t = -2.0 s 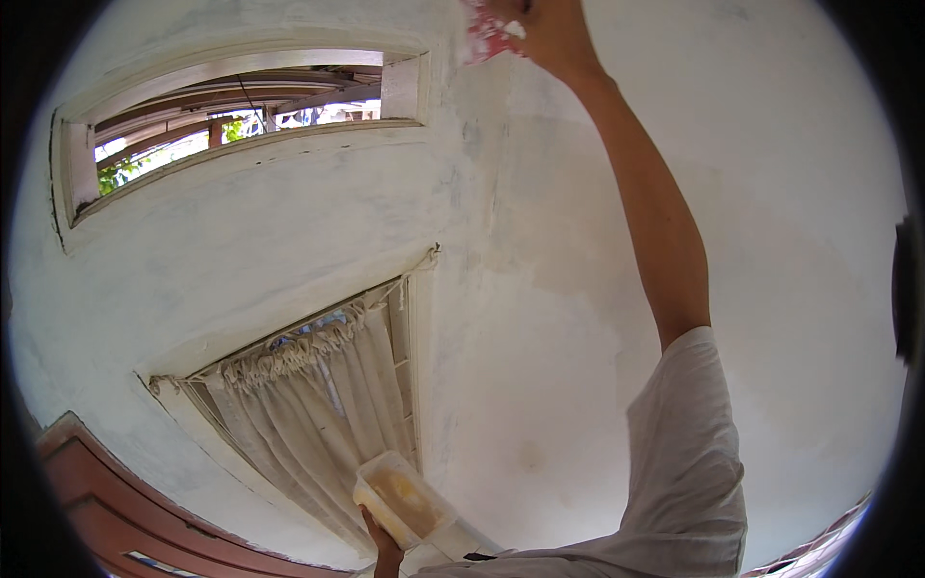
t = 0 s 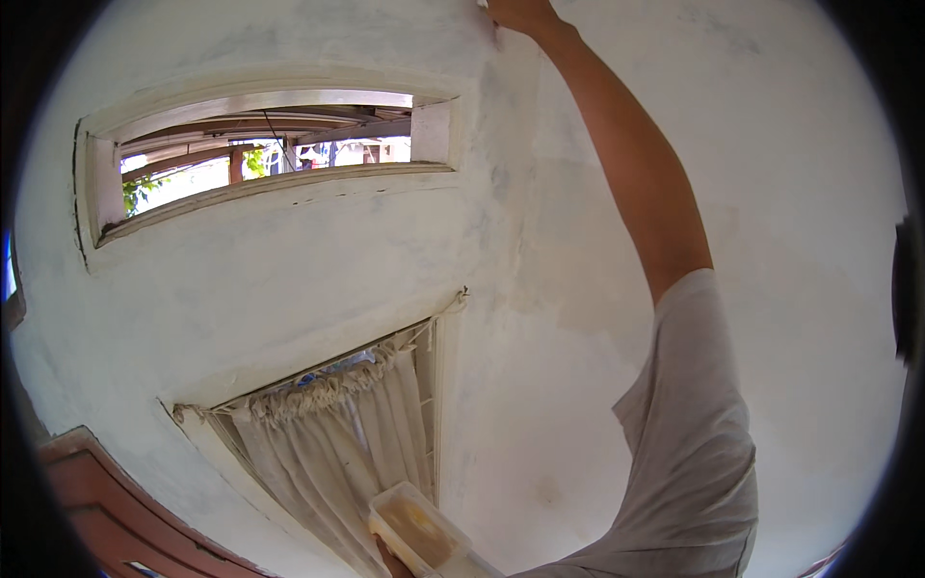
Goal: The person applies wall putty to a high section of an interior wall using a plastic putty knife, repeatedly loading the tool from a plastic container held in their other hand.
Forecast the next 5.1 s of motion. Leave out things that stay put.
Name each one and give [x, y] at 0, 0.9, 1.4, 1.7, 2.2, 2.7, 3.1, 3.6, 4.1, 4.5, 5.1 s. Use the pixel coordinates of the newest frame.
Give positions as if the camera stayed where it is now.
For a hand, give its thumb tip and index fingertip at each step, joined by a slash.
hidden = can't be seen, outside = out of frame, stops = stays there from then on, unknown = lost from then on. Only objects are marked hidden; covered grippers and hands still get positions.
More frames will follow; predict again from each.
red plastic putty knife: [491, 17] [562, 7] [550, 32] [486, 9] [542, 309] [489, 511] [493, 525] [503, 524] [508, 529] stops
clear plastic putty container: [419, 532] [436, 535] [426, 537] [423, 531] [437, 533] [446, 519] [468, 522] [483, 523] [486, 529] [490, 532] [493, 532]
left hand: [377, 533]/[396, 518] [388, 535]/[406, 521] [380, 538]/[398, 523] [383, 534]/[402, 521] [392, 530]/[415, 520] [406, 517]/[423, 510] [428, 515]/[447, 513] [443, 511]/[468, 516] [445, 513]/[467, 519] [452, 517]/[475, 523] [458, 521]/[486, 528]
right hand: outside outside [548, 16]/[557, 22] outside [575, 300]/[562, 310] [501, 528]/[499, 515] [502, 538]/[499, 527] [507, 538]/[507, 529] [513, 542]/[513, 533] [516, 547]/[516, 536] [521, 547]/[520, 536]

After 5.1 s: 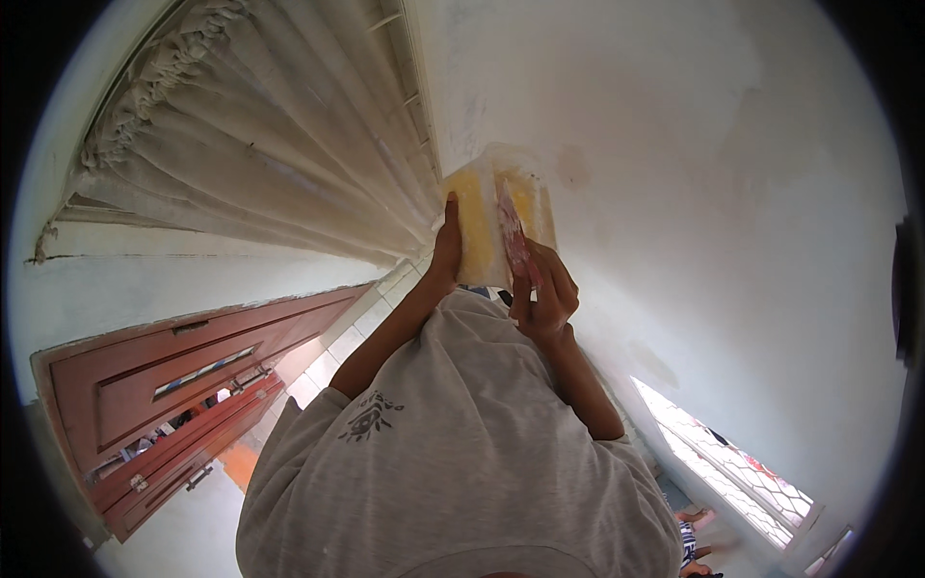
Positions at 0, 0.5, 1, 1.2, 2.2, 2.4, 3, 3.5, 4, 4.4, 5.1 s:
red plastic putty knife: [513, 231] [556, 213] [562, 280] [544, 295] [535, 203] [553, 169] [517, 220] [520, 197] [552, 184] [483, 227] [497, 231]
clear plastic putty container: [494, 217] [496, 224] [485, 248] [486, 246] [495, 265] [498, 270] [490, 252] [498, 262] [460, 207] [471, 224] [486, 225]
left hand: [449, 197]/[486, 208] [450, 202]/[485, 211] [449, 198]/[488, 206] [455, 196]/[488, 209] [481, 209]/[490, 219] [488, 217]/[499, 228] [476, 202]/[495, 213] [489, 203]/[501, 211] [436, 196]/[470, 200] [450, 189]/[485, 193] [442, 184]/[484, 192]
right hand: [522, 260]/[523, 243] [569, 244]/[571, 240] [635, 291]/[605, 263] [622, 327]/[587, 289] [545, 202]/[552, 186] [584, 184]/[592, 170] [538, 214]/[531, 200] [545, 185]/[544, 172] [591, 189]/[590, 177] [513, 217]/[517, 204] [525, 222]/[525, 210]

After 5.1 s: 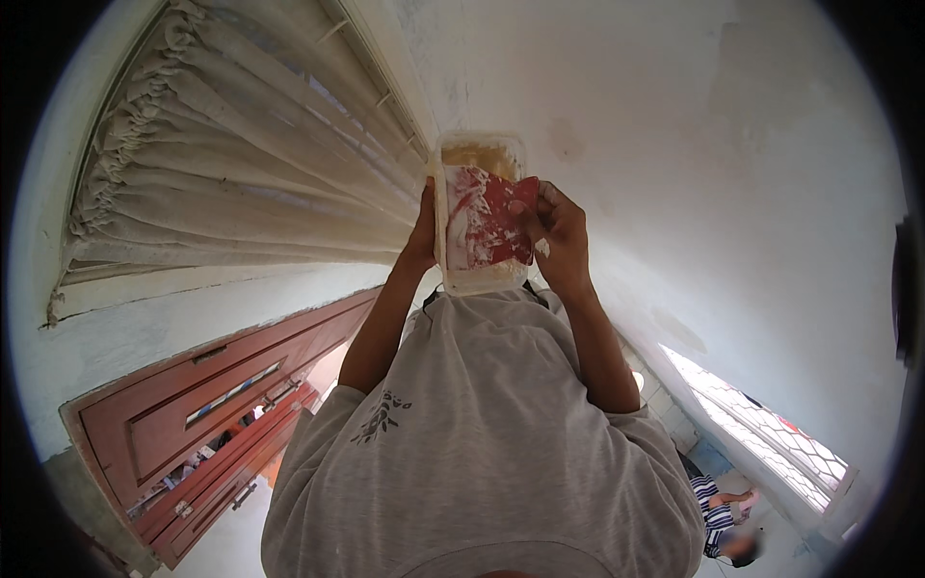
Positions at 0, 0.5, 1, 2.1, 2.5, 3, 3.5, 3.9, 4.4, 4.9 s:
red plastic putty knife: [486, 218] [492, 221] [495, 235] outside hidden hidden hidden hidden hidden [499, 152]
clear plastic putty container: [481, 211] [483, 213] [485, 217] [415, 213] [400, 229] [391, 229] [399, 225] [394, 215] [394, 217] [411, 206]
left hand: [429, 178]/[475, 178] [435, 177]/[485, 181] [437, 186]/[486, 187] [378, 217]/[409, 197] [360, 237]/[384, 212] [356, 239]/[378, 213] [358, 235]/[380, 209] [355, 234]/[377, 207] [356, 233]/[381, 206] [355, 219]/[391, 188]
right hand: [513, 204]/[512, 192] [519, 208]/[518, 199] [522, 221]/[520, 209] outside unknown

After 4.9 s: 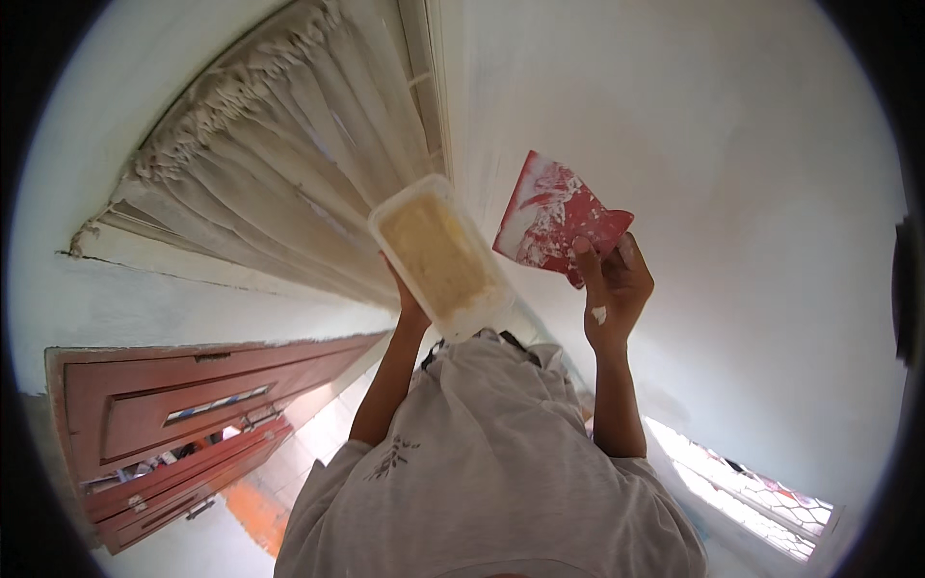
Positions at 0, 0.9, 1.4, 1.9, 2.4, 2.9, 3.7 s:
red plastic putty knife: [552, 217] [475, 272] [461, 271] [463, 275] [458, 252] [467, 258] [551, 248]
right hand: [577, 241]/[579, 233] [497, 303]/[499, 268] [485, 297]/[487, 257] [490, 300]/[495, 260] [474, 283]/[483, 243] [484, 278]/[486, 238] [581, 254]/[574, 236]

